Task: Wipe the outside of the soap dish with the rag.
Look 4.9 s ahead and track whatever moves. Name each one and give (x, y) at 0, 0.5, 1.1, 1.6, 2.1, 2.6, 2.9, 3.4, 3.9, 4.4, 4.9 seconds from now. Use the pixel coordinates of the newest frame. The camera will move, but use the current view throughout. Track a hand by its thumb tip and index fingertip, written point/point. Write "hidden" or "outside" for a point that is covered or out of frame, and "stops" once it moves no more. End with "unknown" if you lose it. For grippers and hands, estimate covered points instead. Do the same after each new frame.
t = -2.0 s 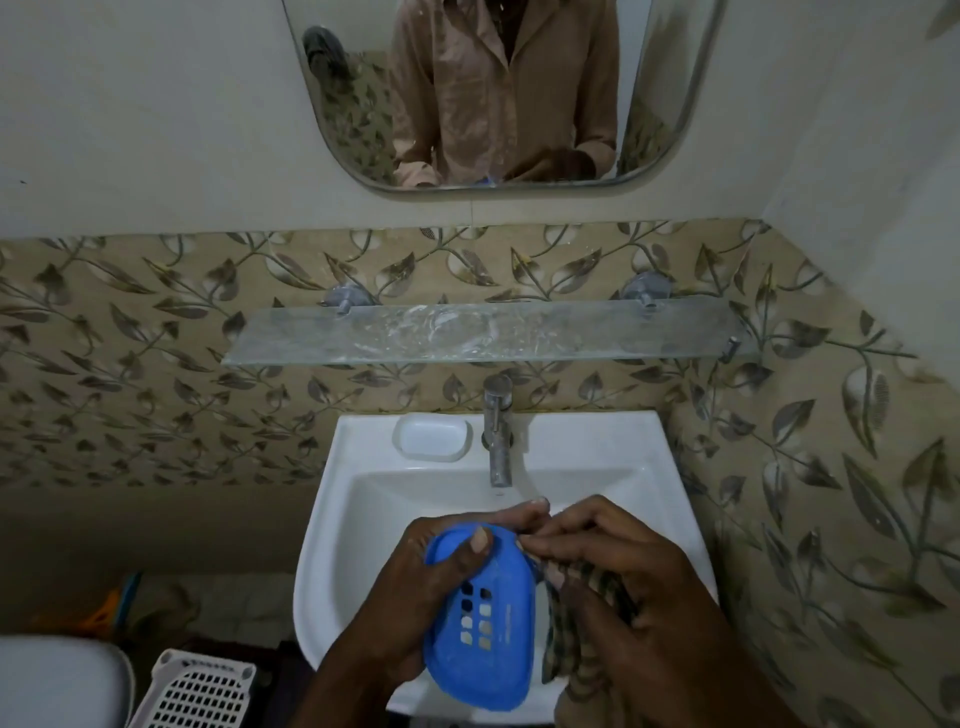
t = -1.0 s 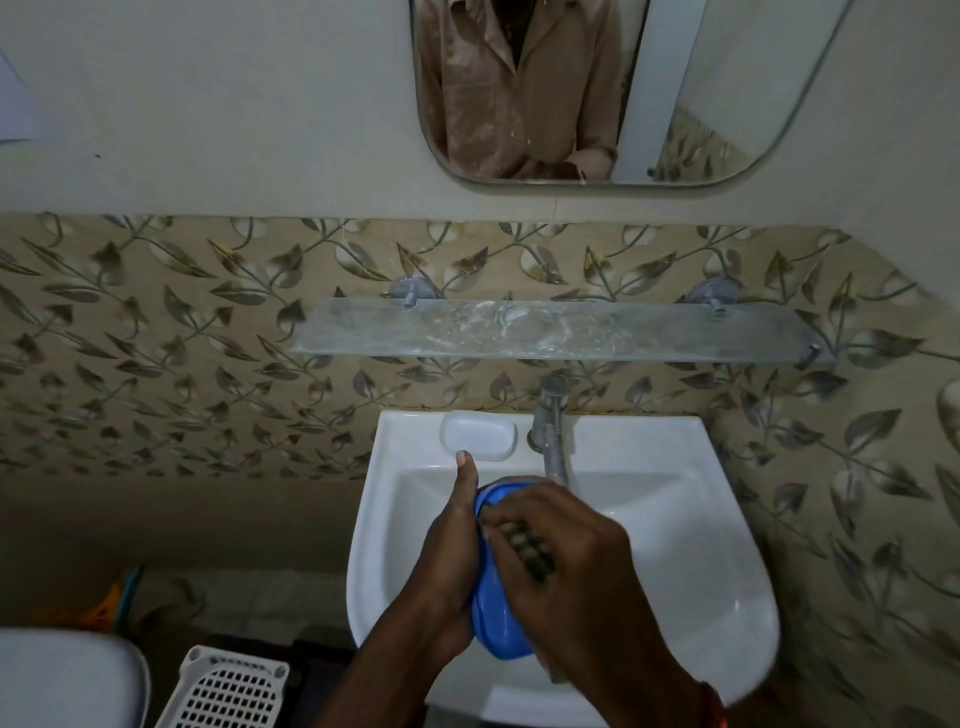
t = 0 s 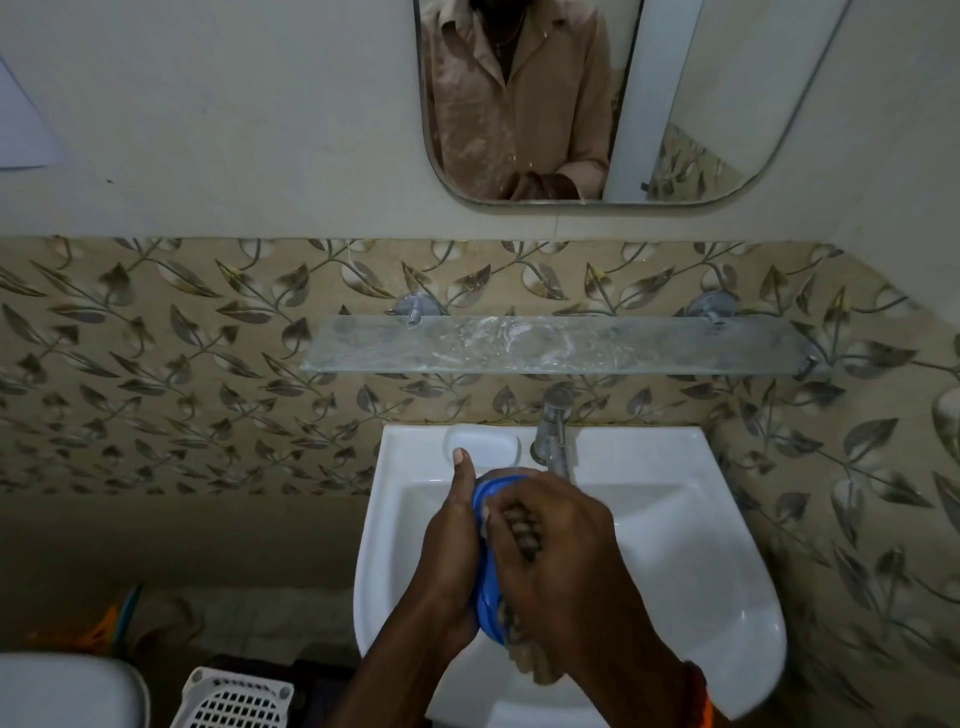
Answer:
blue soap dish base: (492, 561) (496, 521) (477, 503) (479, 497) (478, 516) (479, 516) (483, 519) (474, 535) (467, 523) (472, 516) (471, 497)
brown checked rag: (522, 585) (519, 566) (514, 654) (489, 663) (540, 583) (531, 529) (548, 601) (511, 605) (499, 612) (511, 591) (472, 616)
left hand: (456, 453)/(532, 483) (466, 425)/(533, 467) (434, 410)/(505, 444) (436, 403)/(511, 440) (433, 418)/(504, 450) (437, 420)/(506, 453) (448, 421)/(508, 455) (463, 434)/(512, 470) (436, 420)/(496, 458) (445, 418)/(498, 453) (444, 422)/(501, 454)
right hand: (443, 537)/(452, 525) (480, 543)/(468, 536) (463, 574)/(450, 570) (463, 569)/(451, 571) (515, 510)/(508, 490) (498, 536)/(496, 509) (505, 498)/(504, 481) (486, 504)/(478, 479) (484, 512)/(488, 483) (506, 498)/(497, 485) (442, 558)/(425, 546)

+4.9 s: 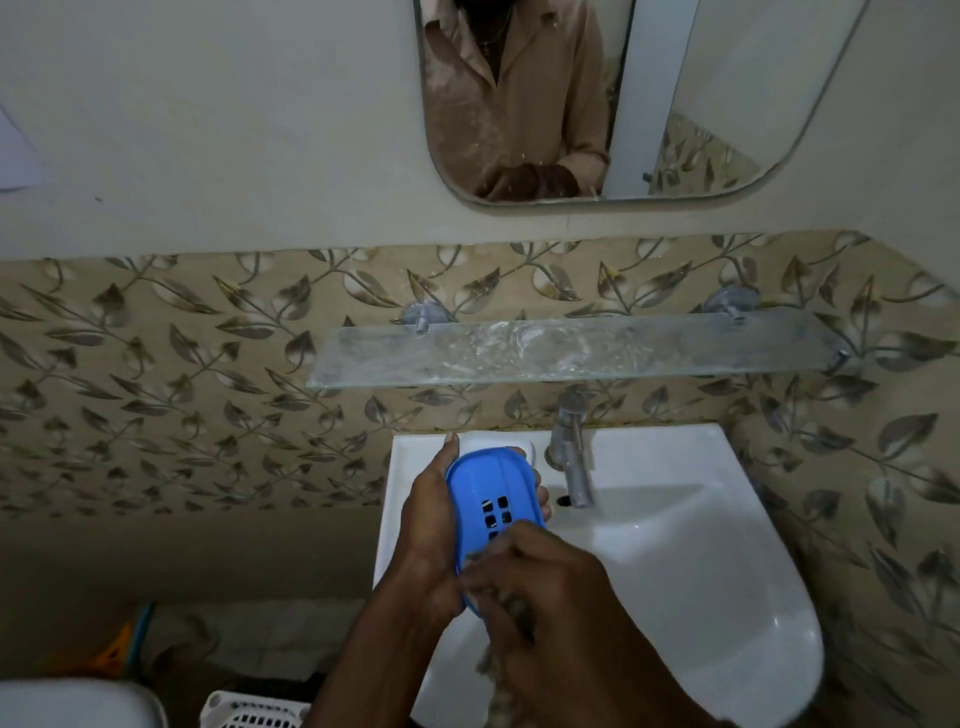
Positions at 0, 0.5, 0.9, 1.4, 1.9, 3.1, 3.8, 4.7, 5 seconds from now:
blue soap dish base: (495, 518) (507, 547) (514, 519) (510, 532) (510, 569) (500, 526) (489, 507) (486, 501) (506, 517)
brown checked rag: (507, 653) (548, 598) (521, 660) (543, 639) (547, 605) (568, 600) (553, 636) (612, 658) (576, 620)
left hand: (463, 439)/(524, 471) (473, 444)/(534, 478) (486, 442)/(548, 476) (476, 447)/(543, 474) (493, 462)/(555, 488) (465, 430)/(523, 461) (447, 435)/(507, 454) (426, 428)/(515, 430) (447, 434)/(540, 452)
right hand: (472, 590)/(453, 578) (529, 536)/(532, 509) (498, 574)/(481, 562) (512, 538)/(511, 531) (535, 492)/(533, 494) (545, 517)/(543, 513) (493, 626)/(507, 572) (583, 558)/(597, 540) (565, 561)/(552, 540)

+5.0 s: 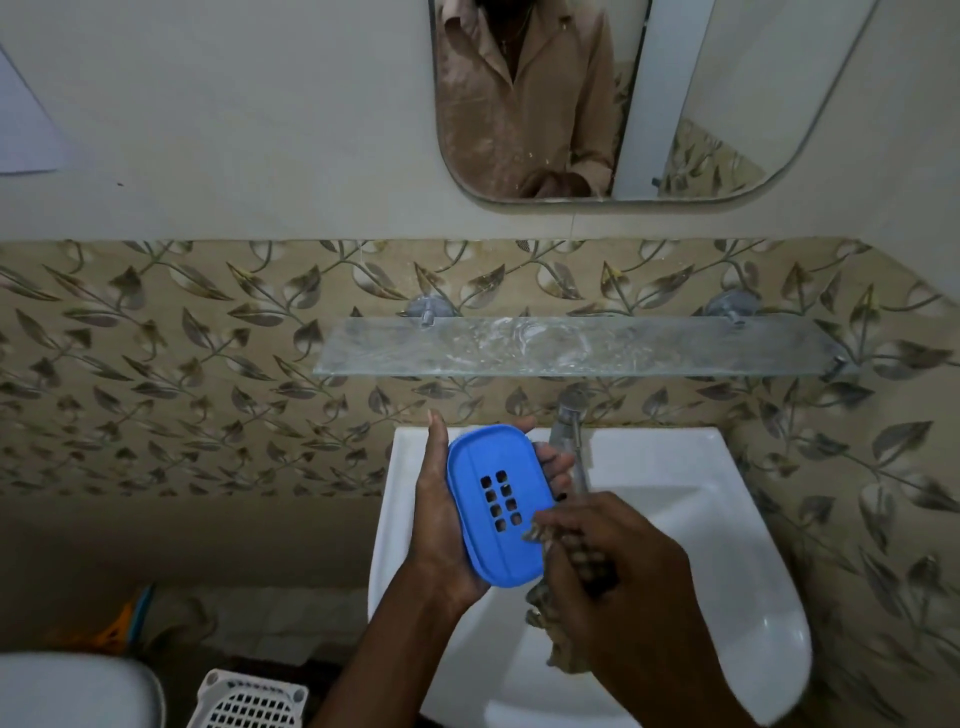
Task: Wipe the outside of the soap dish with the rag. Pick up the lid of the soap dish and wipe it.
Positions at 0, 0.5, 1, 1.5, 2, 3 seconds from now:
blue soap dish base: (499, 503) (440, 507) (441, 591) (450, 569) (500, 587) hidden
white soap dish lid: (499, 443) (499, 443) (499, 443) (499, 443) (463, 531) (502, 556)
brown checked rag: (562, 600) (544, 637) (512, 556) (506, 533) (582, 585) (545, 613)
left hand: (445, 420)/(535, 442) (389, 445)/(459, 447) (464, 550)/(462, 557) (432, 587)/(462, 567) (429, 458)/(488, 500) (499, 474)/(548, 503)
right hand: (554, 545)/(542, 523) (548, 558)/(528, 536) (496, 482)/(497, 502) (515, 462)/(530, 473) (502, 493)/(541, 520) (508, 545)/(503, 531)

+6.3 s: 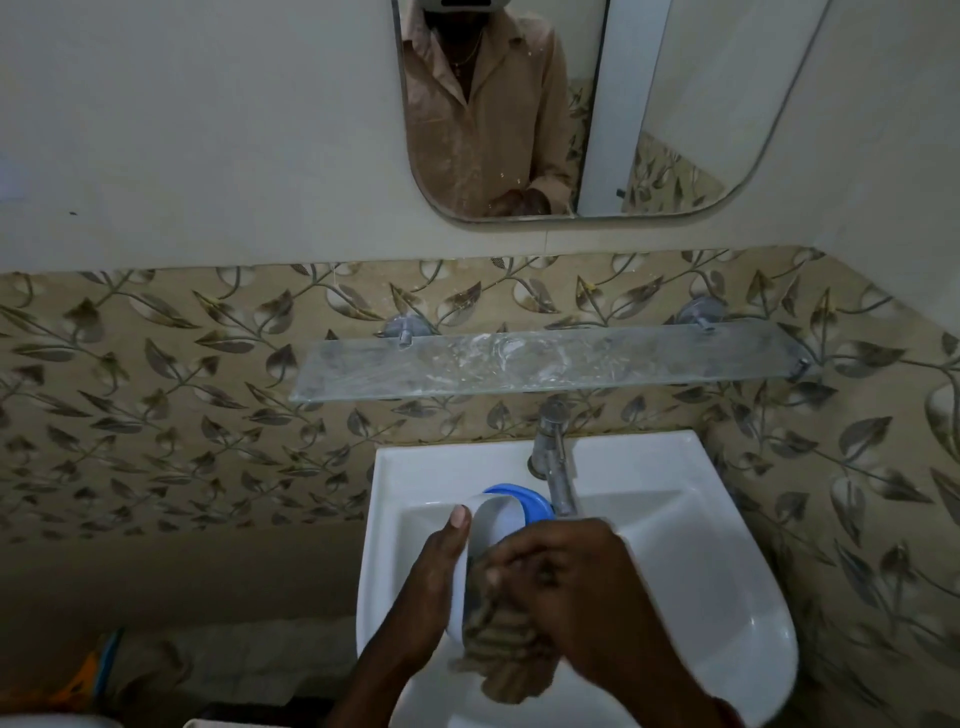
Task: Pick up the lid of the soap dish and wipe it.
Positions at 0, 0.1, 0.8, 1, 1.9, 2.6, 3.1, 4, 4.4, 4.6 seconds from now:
blue soap dish base: hidden (507, 498) (491, 523) (494, 503) (491, 495) (493, 500) (490, 502) (482, 521) (491, 515) (492, 508)
white soap dish lid: hidden (486, 580) (515, 584) (504, 542) (524, 525) (494, 550) (516, 532) (524, 547) (514, 555) (521, 545)
brown checked rag: (506, 633) (542, 615) (570, 616) (569, 614) (565, 607) (526, 558) (614, 575) (579, 584) (553, 616) (570, 588)
right hand: (497, 567)/(489, 554) (528, 531)/(529, 511) (536, 558)/(533, 528) (527, 565)/(522, 534) (563, 541)/(568, 517) (516, 573)/(502, 510) (526, 587)/(499, 532) (590, 520)/(590, 503) (545, 542)/(554, 514) (565, 550)/(573, 514)

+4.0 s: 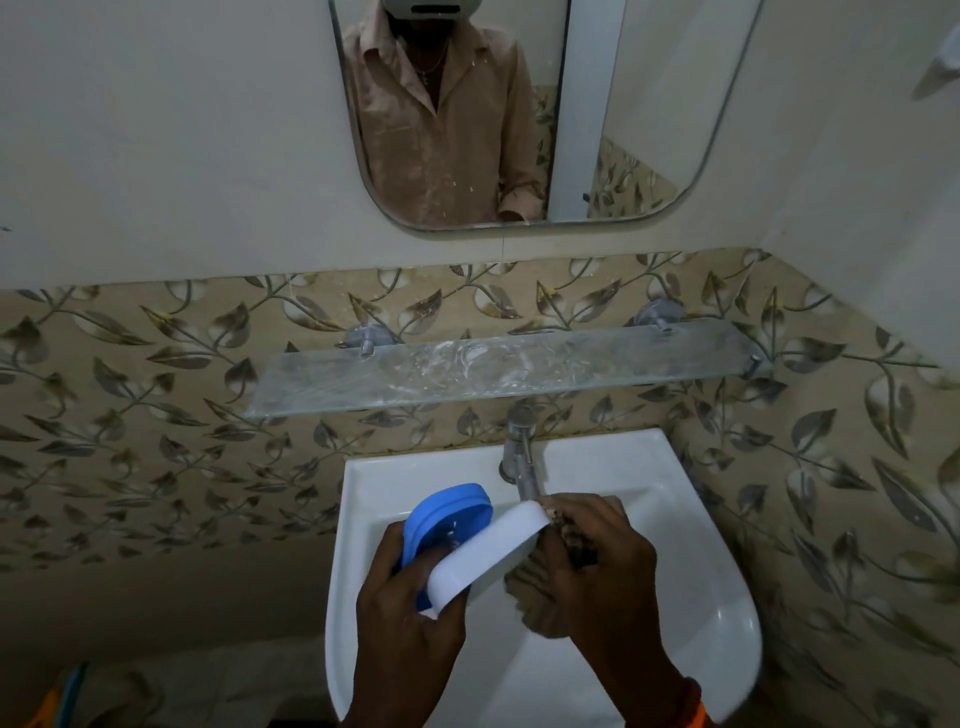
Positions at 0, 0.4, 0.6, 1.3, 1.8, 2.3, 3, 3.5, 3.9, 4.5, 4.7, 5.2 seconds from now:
blue soap dish base: (446, 530) (455, 524) (456, 517) (451, 543) (457, 517) (464, 490) (429, 488) (441, 496) (446, 490) (455, 535) stops
white soap dish lid: (487, 554) (477, 563) (484, 553) (520, 538) (475, 544) (486, 551) (470, 551) (472, 561) (486, 549) (507, 561) (504, 556) (493, 501)
brown checked rag: (542, 588) (513, 623) (533, 593) (561, 592) (541, 636) (464, 601) (508, 589) (504, 611) (517, 627) (538, 638) (545, 642) (563, 651)
left hand: (472, 579)/(455, 541) (461, 576)/(446, 548) (469, 575)/(455, 536) (500, 582)/(473, 539) (433, 497)/(476, 498) (442, 487)/(490, 518) (426, 491)/(463, 504) (436, 487)/(474, 522) (440, 493)/(489, 515) (418, 491)/(441, 473) (418, 493)/(493, 501) (430, 469)/(500, 470)
right hand: (552, 524)/(552, 507) (505, 549)/(514, 520) (528, 555)/(534, 519) (559, 533)/(569, 509) (553, 565)/(532, 558) (466, 599)/(454, 588) (520, 523)/(507, 506) (513, 527)/(497, 511) (450, 622)/(518, 499) (470, 620)/(531, 489) (467, 611)/(526, 486) (478, 565)/(512, 476)

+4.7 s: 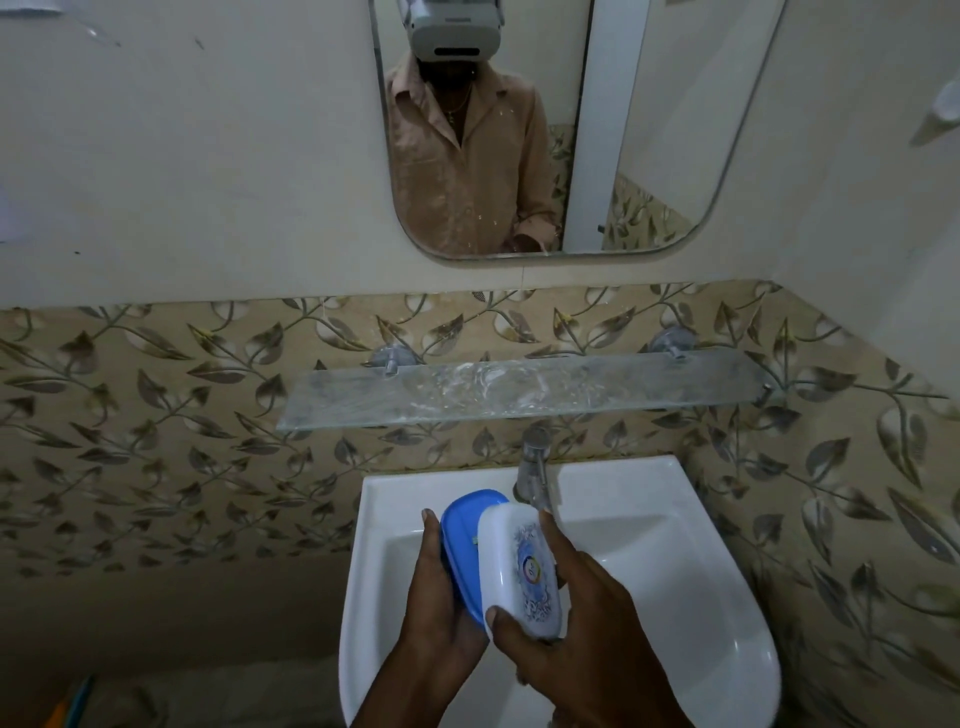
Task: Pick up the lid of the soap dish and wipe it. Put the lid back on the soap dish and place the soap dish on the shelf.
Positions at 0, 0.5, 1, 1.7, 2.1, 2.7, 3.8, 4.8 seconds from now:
blue soap dish base: (468, 552) (470, 550) (467, 547) (471, 564) (494, 518) (532, 378) (528, 386) (568, 408)
white soap dish lid: (521, 570) (509, 516) (498, 512) (490, 517) (501, 472) (537, 340) (529, 355) (566, 377)
brown checked rag: (560, 656) (578, 666) (567, 664) (574, 675) (567, 625) (617, 458) (593, 435) (598, 566)
left hand: (437, 508)/(509, 518) (450, 484)/(516, 488) (449, 481)/(506, 478) (447, 481)/(504, 481) (457, 459)/(494, 442) (520, 378)/(482, 330) (522, 388)/(487, 350) (608, 481)/(572, 494)
right hand: (484, 622)/(542, 502) (495, 577)/(529, 492) (482, 568)/(519, 483) (474, 565)/(510, 484) (541, 487)/(545, 481) (581, 343)/(579, 359) (561, 354)/(566, 363) (618, 525)/(611, 483)

